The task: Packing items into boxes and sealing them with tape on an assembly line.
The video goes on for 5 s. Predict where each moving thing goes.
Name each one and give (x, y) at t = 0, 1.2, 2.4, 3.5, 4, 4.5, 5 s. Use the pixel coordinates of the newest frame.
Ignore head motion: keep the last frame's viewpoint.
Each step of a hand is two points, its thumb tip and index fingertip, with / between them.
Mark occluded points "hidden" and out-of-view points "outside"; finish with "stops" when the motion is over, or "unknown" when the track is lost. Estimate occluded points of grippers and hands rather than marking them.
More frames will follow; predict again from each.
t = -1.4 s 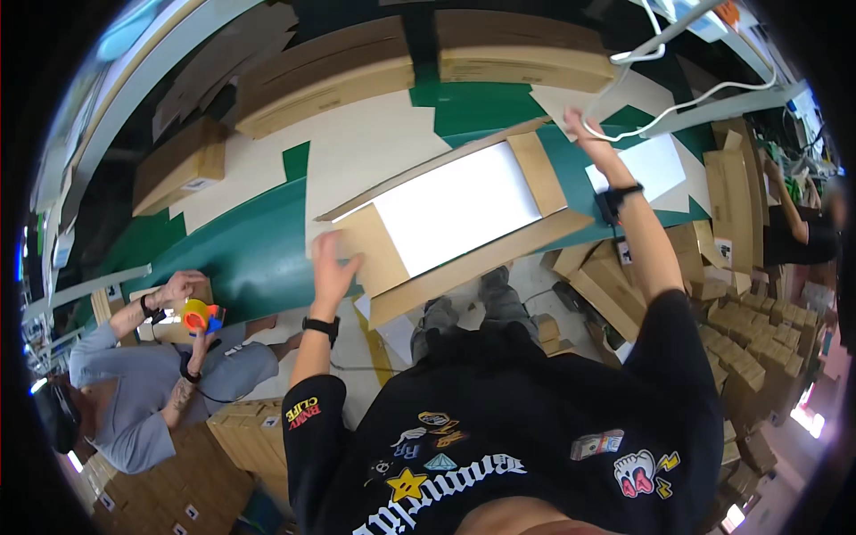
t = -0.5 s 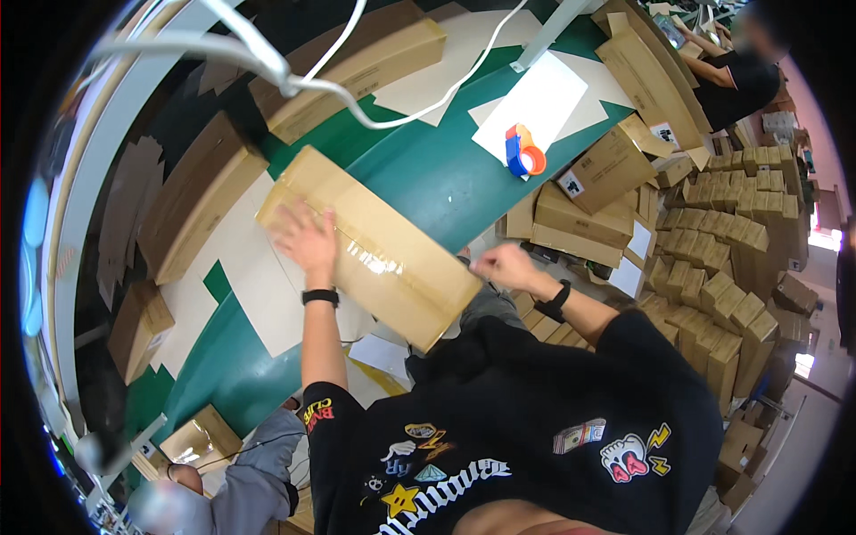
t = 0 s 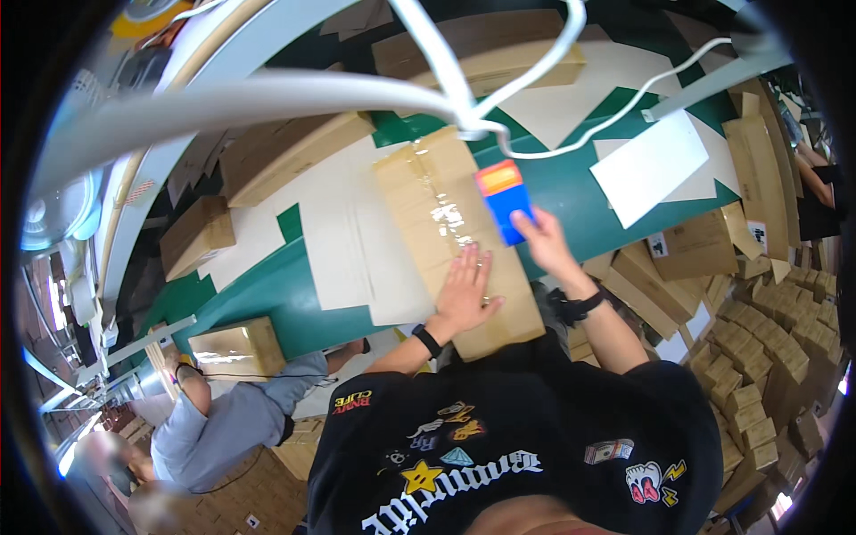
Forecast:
long cardboard box: (455, 241) (471, 242) (474, 242) (578, 182) (564, 197) (549, 201) (514, 229)
blue and orange tape dispenser: (506, 201) (451, 209) (524, 359) (653, 232) (636, 252) (602, 272) (514, 315)
left hand: (498, 293)/(479, 251) (440, 146)/(436, 137) (463, 342)/(520, 318) (609, 157)/(607, 159) (621, 187)/(614, 180) (605, 175)/(606, 153) (498, 210)/(504, 208)
right hand: (513, 215)/(507, 210) (465, 216)/(469, 234) (515, 354)/(519, 364) (625, 245)/(611, 250) (619, 258)/(606, 269) (594, 267)/(590, 279) (520, 335)/(531, 336)

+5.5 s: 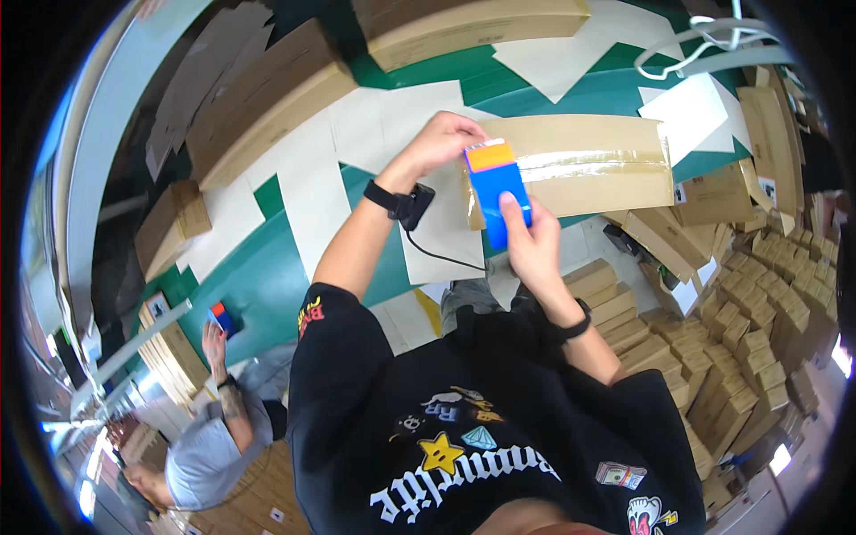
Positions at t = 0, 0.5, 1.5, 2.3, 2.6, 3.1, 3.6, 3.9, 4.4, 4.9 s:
blue and orange tape dispenser: (496, 190) (462, 214) (454, 309) (379, 354) (314, 346) (342, 266) (294, 288) (311, 340) (329, 232) (315, 270)
empty white tape roll core: hidden hidden hidden (401, 362) (333, 344) (321, 285) (233, 334) (260, 351) (287, 312) (277, 292)
left hand: (484, 144)/(490, 147) (456, 98)/(446, 103) (364, 236)/(348, 221) (390, 340)/(395, 332) (331, 308)/(342, 300) (314, 286)/(328, 286) (240, 330)/(241, 312) (249, 341)/(241, 329) (289, 305)/(283, 296) (235, 315)/(223, 319)
right hand: (507, 196)/(500, 217) (469, 230)/(466, 246) (499, 314)/(485, 301) (404, 340)/(397, 323) (331, 344)/(344, 313) (374, 256)/(361, 249) (299, 275)/(301, 277) (318, 316)/(320, 319) (337, 246)/(338, 209) (353, 288)/(338, 268)

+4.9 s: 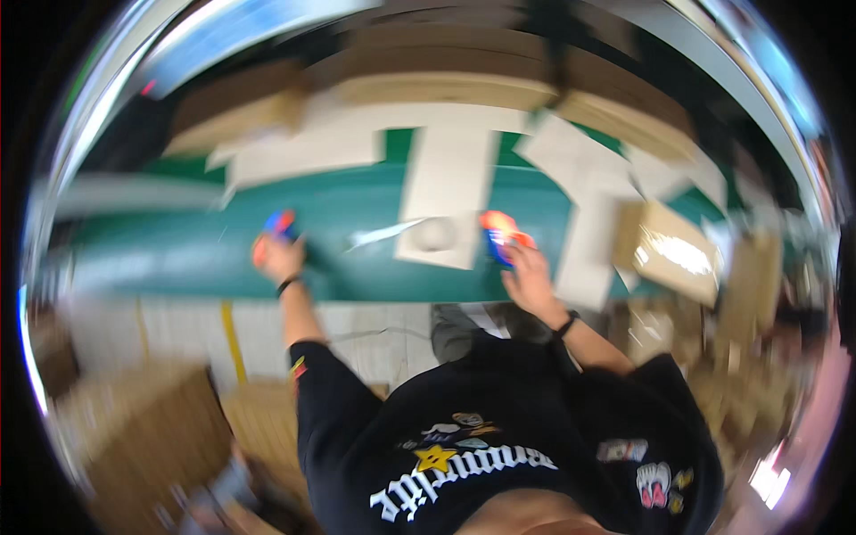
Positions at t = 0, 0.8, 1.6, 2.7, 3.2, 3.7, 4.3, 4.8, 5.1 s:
blue and orange tape dispenser: (506, 238) (546, 243) stops
blue and orange tape dispenser: (276, 235) (628, 330) (638, 289) (655, 305) (649, 282) (651, 239) (626, 296) (608, 286) (608, 296)
left hand: (294, 239)/(275, 235) (625, 282)/(622, 285) (644, 267)/(643, 260) (662, 263)/(656, 267) (655, 257)/(650, 265) (631, 199)/(626, 202) (624, 203)/(617, 198) (622, 206)/(622, 200) (620, 199)/(618, 195)
right hand: (508, 275)/(511, 250) (629, 354)/(634, 334) (630, 305)/(645, 298) (658, 322)/(659, 313) (654, 293)/(658, 298) (657, 240)/(651, 254) (633, 300)/(623, 306) (615, 281)/(605, 296) (616, 292)/(607, 305)

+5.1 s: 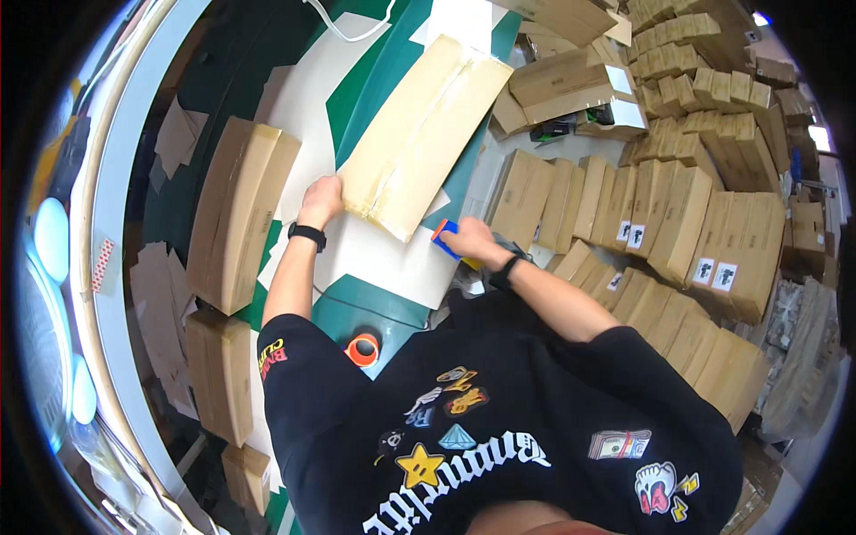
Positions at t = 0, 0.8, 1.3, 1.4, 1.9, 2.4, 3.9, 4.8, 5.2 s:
long cardboard box: (423, 136) (420, 146) (419, 141) (415, 137) (449, 96) (416, 151) hidden hidden hidden
long cardboard box: outside outside outside outside outside outside (530, 9) (420, 238) (420, 238)
blue and orange tape dispenser: (448, 238) (513, 129) (551, 134) (544, 130) (485, 30) stops
white paper sheet: (460, 20) (460, 20) (460, 20) (460, 20) (460, 20) (460, 20) (460, 20) (453, 21) outside
left hand: (336, 196)/(334, 192) (363, 262)/(361, 261) (379, 268)/(381, 266) (366, 265)/(370, 258) (436, 58)/(420, 72) (379, 169)/(351, 160) outside (407, 376)/(410, 364) (425, 372)/(425, 366)
right hand: (442, 235)/(460, 238) (513, 125)/(525, 135) (549, 139)/(557, 149) (544, 134)/(551, 147) (492, 66)/(501, 57) (491, 84)/(487, 97) (588, 83)/(577, 83) outside/(495, 3) outside

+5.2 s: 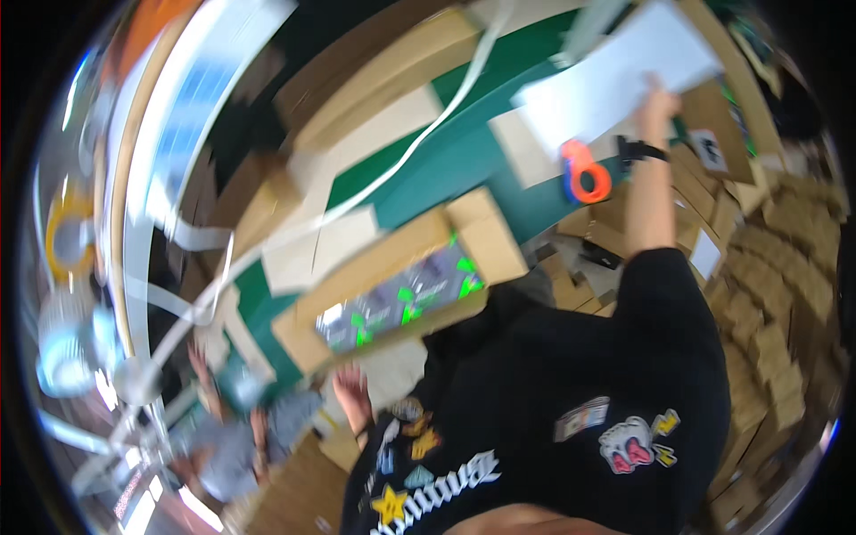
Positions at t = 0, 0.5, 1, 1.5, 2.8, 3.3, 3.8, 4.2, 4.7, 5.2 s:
long cardboard box: (399, 290) (399, 290) (399, 290) (403, 272) (397, 282) (405, 275) (428, 239) (423, 237) (430, 235) (430, 235)
blue and orange tape dispenser: (583, 173) (583, 173) (583, 173) (583, 173) (583, 173) (583, 173) (583, 173) (478, 173) (402, 227) (391, 218)
white paper sheet: (615, 78) (386, 312) (374, 297) (367, 302) (367, 302) (367, 302) hidden hidden hidden hidden
left hand: (328, 383)/(336, 374) (378, 342)/(371, 313) (312, 300)/(302, 284) (310, 318)/(284, 318) (352, 346)/(341, 332) (344, 322)/(335, 319) (404, 218)/(379, 193) (449, 264)/(432, 233) (367, 199)/(380, 194) (377, 185)/(389, 183)
right hand: (631, 79)/(632, 80) (415, 365)/(387, 329) (428, 275)/(440, 280) (484, 233)/(514, 192) (440, 215)/(437, 207) (440, 239)/(433, 208) (516, 251)/(542, 235) (488, 181)/(489, 171) (417, 233)/(423, 226) (407, 219)/(416, 219)

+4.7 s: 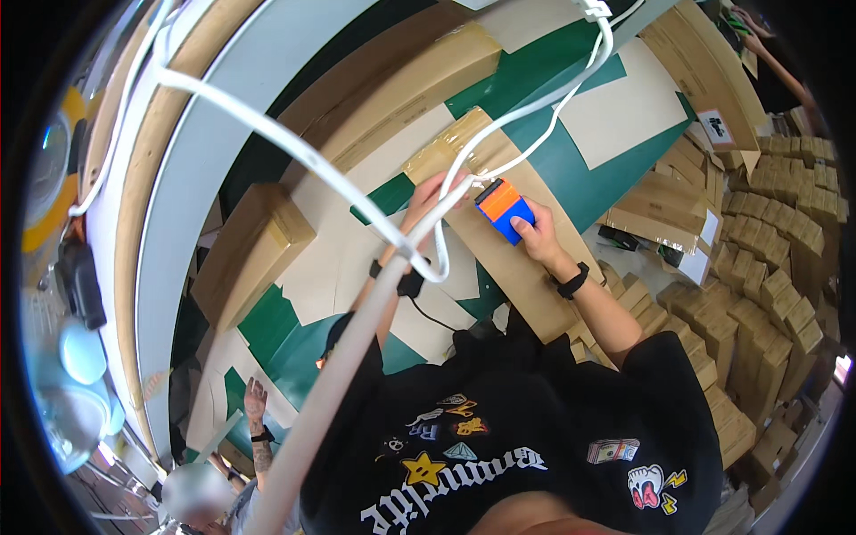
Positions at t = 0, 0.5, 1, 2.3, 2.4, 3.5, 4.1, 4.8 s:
long cardboard box: (506, 227) (506, 227) (506, 227) (505, 233) (503, 232) (504, 228) (488, 231) (502, 225)
blue and orange tape dispenser: (506, 210) (499, 199) (513, 232) (507, 211) (505, 212) (497, 209) (591, 343) (583, 336)
left hand: (457, 183)/(465, 180) (472, 167)/(478, 167) (390, 126)/(394, 128) (444, 133)/(438, 129) (448, 134)/(439, 128) (449, 148)/(438, 123) (441, 153)/(421, 123) (515, 325)/(563, 301)
right hand: (512, 218)/(510, 214) (503, 203)/(504, 206) (511, 239)/(517, 246) (503, 206)/(510, 222) (505, 206)/(512, 222) (494, 205)/(497, 219) (582, 349)/(583, 344) (575, 333)/(581, 338)

